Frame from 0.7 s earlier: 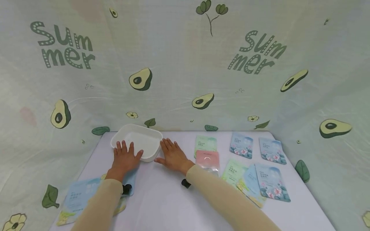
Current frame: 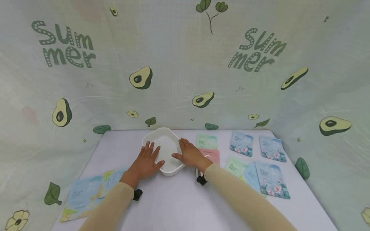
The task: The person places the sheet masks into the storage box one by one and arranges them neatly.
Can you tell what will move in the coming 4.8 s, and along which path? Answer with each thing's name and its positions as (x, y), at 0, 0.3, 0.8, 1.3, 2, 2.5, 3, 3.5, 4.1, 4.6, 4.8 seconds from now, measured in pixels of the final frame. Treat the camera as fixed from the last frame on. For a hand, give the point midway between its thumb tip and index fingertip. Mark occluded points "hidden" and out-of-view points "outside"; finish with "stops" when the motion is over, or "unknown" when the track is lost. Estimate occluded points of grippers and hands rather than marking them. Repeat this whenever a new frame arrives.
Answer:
white plastic storage box: (164, 151) (167, 151) (175, 161) (176, 168) (178, 164) stops
left hand: (159, 155) (157, 159) (164, 172) (164, 177) (163, 175) unknown
right hand: (176, 148) (184, 158) (189, 180) (191, 172) (190, 168) (201, 159) (211, 159) (211, 161) (211, 163) (211, 156) (214, 151)

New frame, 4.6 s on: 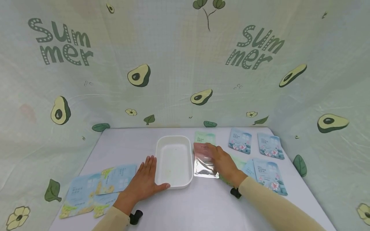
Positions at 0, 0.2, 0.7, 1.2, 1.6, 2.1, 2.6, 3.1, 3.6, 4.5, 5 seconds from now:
pink and silver sheet mask: (206, 160) (206, 153) (208, 139) (196, 139) (184, 143) (176, 150) (173, 156) (173, 158) (174, 160) stops
green floral sheet mask: (205, 139) (205, 139) (205, 139) (205, 139) (205, 139) (205, 139) (205, 139) (205, 139) (205, 139) (203, 145) (204, 148)
right hand: (209, 153) (212, 148) (217, 133) (204, 133) (192, 137) (182, 144) (177, 149) (177, 153) (180, 151) (210, 157) (211, 146)

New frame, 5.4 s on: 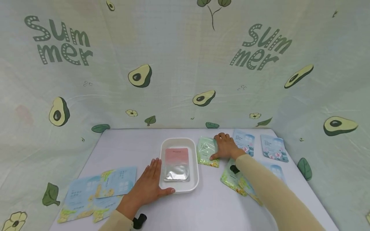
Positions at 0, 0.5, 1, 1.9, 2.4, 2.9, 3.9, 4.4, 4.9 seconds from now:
green floral sheet mask: (208, 152) (208, 150) (208, 152) (208, 150) (210, 143) (205, 142) (175, 155) (175, 157) (175, 158)
right hand: (214, 149) (214, 148) (215, 146) (217, 141) (219, 135) (213, 133) (182, 146) (181, 149) (181, 150)

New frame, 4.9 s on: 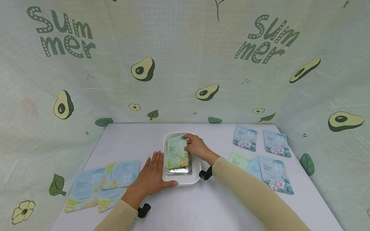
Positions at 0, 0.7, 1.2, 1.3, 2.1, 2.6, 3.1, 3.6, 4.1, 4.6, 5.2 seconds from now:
blue lotus sheet mask: (245, 138) (245, 138) (245, 137) (241, 137) (209, 151) (210, 151) (210, 151) (210, 148) (209, 146) (209, 145) (211, 141)
right hand: (183, 144) (218, 132) (244, 143) (239, 142) (212, 161) (210, 147) (211, 146) (211, 144) (212, 140) (215, 138) (220, 132)

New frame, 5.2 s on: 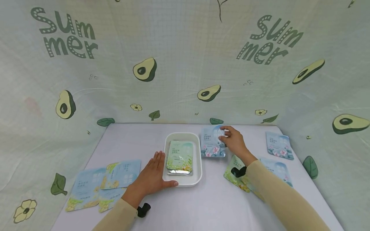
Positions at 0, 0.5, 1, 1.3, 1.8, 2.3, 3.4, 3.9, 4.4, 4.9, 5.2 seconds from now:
blue lotus sheet mask: (213, 142) (212, 135) (195, 142) (187, 147) (180, 151) (179, 153) (181, 156) stops
blue lotus sheet mask: (279, 146) (279, 146) (279, 146) (279, 146) (279, 146) (279, 146) (279, 146) (279, 146) (279, 145) (254, 140) (229, 140)
right hand: (222, 133) (222, 127) (204, 135) (196, 139) (188, 142) (185, 144) (206, 137) (256, 139) (277, 148) (247, 145) (224, 148)

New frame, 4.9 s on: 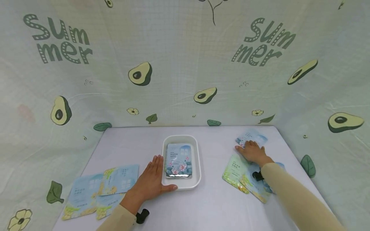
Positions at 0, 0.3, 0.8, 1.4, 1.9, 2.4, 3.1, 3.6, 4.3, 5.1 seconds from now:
blue lotus sheet mask: (251, 141) (226, 141) (213, 150) (214, 151) (214, 148) (215, 149) (213, 149) (214, 146) (214, 140) (200, 144)
right hand: (245, 146) (222, 149) (216, 155) (217, 146) (218, 144) (219, 144) (220, 140) (221, 139) (222, 132) (208, 135)

